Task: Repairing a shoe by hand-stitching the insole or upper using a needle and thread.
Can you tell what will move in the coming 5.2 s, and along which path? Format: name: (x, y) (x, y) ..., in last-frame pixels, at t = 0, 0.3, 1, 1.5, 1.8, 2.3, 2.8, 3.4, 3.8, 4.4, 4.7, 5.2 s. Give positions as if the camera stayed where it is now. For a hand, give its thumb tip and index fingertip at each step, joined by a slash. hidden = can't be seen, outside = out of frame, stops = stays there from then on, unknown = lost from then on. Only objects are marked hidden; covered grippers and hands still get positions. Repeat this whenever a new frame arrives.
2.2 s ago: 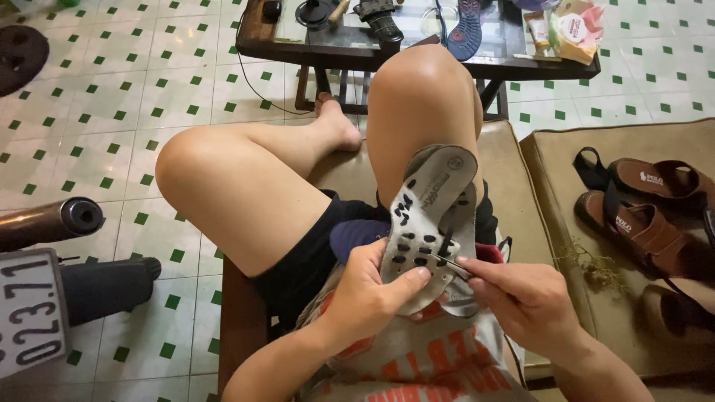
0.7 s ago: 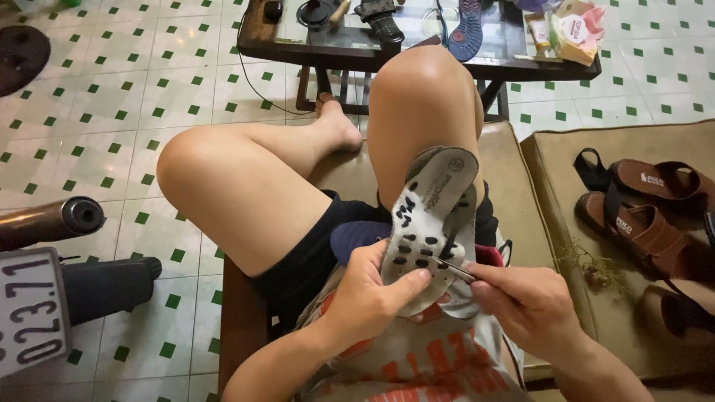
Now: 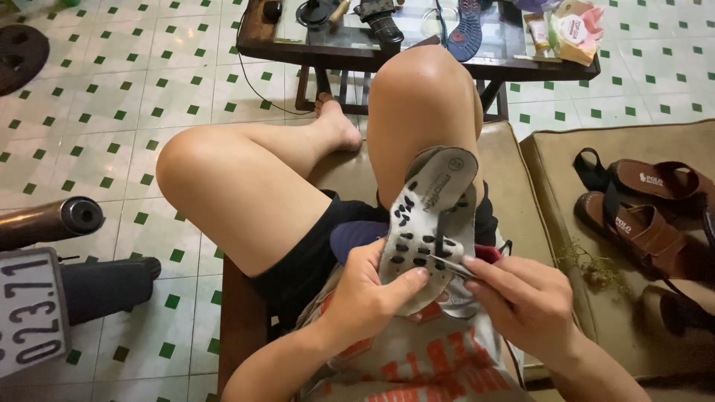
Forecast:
right hand: (472, 282)/(468, 262) (467, 276)/(463, 268) (488, 284)/(475, 280) (480, 283)/(468, 275) (478, 287)/(470, 269) (477, 287)/(469, 271) (476, 276)/(471, 274) (477, 275)/(479, 261) (487, 272)/(474, 279) (475, 275)/(479, 262) (471, 273)/(468, 270) (481, 271)/(470, 278)

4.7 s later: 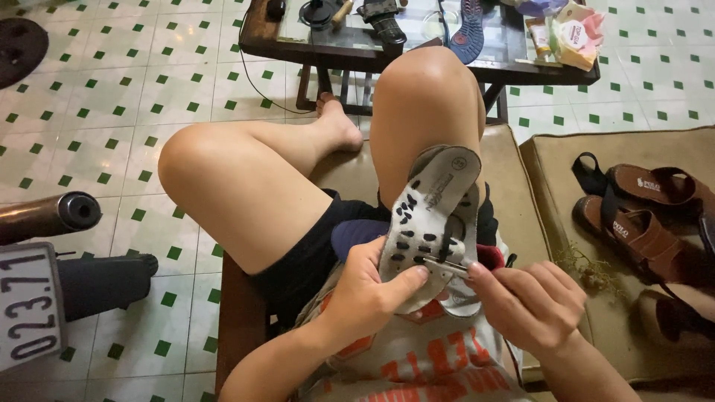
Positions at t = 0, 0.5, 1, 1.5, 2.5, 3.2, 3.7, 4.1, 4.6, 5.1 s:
metal tweezers: (454, 269) (454, 270) (460, 274) (456, 273) (462, 266) (459, 271) (466, 282) (451, 278) (455, 281) (462, 271)
right hand: (475, 273)/(471, 270) (484, 272)/(474, 278) (514, 275)/(478, 282) (481, 287)/(475, 270) (481, 282)/(480, 263) (482, 285)/(477, 272) (490, 291)/(472, 290) (482, 282)/(472, 281) (475, 283)/(477, 278) (484, 287)/(483, 268)

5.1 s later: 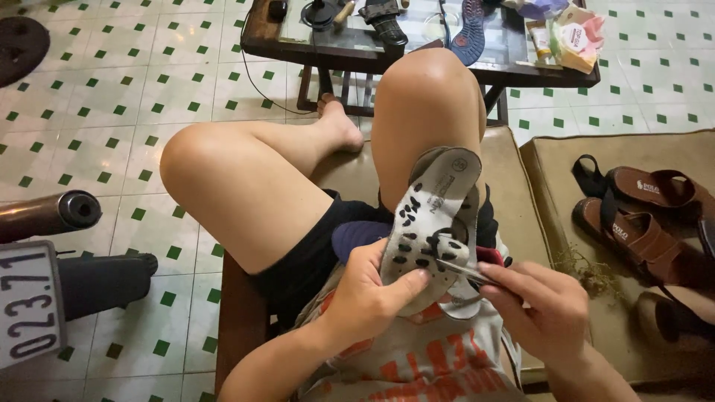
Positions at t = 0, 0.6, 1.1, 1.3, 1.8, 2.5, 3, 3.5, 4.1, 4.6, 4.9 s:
metal tweezers: (464, 271) (465, 276) (468, 279) (458, 279) (467, 281) (488, 269) (460, 272) (464, 272) (468, 272) (454, 270) (457, 269)
right hand: (485, 288)/(484, 268) (489, 275)/(480, 281) (490, 291)/(476, 291) (483, 283)/(481, 275) (484, 299)/(476, 285) (514, 281)/(503, 270) (489, 277)/(473, 262) (482, 285)/(472, 268) (493, 279)/(484, 259) (482, 283)/(466, 271) (482, 276)/(473, 264)

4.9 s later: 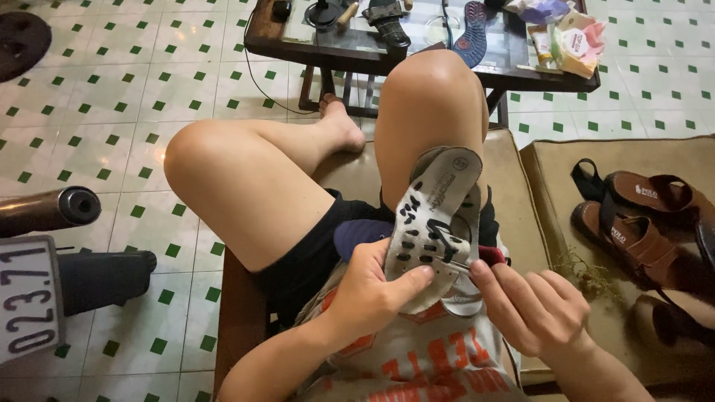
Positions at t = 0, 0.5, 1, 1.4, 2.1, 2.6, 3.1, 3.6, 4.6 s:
left hand: (432, 271)/(440, 258) (446, 273)/(438, 280) (442, 274)/(434, 278) (440, 274)/(438, 275) (433, 268)/(437, 266) (431, 263)/(434, 261) (431, 264)/(435, 260) (432, 265)/(434, 264) (433, 271)/(438, 266)

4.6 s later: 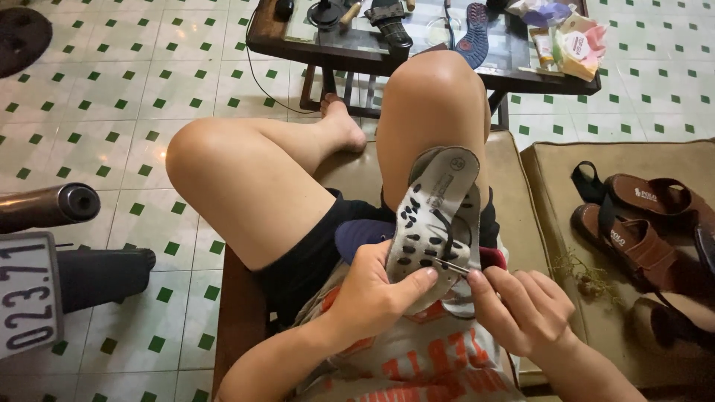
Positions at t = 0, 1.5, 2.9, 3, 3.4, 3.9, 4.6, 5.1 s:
metal tweezers: (457, 269) (468, 270) (460, 271) (459, 270) (469, 273) (479, 260) (465, 270) (461, 270)
right hand: (477, 280)/(474, 275) (493, 270)/(480, 281) (477, 283)/(478, 277) (474, 279)/(477, 273) (476, 282)/(475, 267) (494, 259)/(504, 262) (482, 283)/(481, 258) (482, 275)/(477, 272)

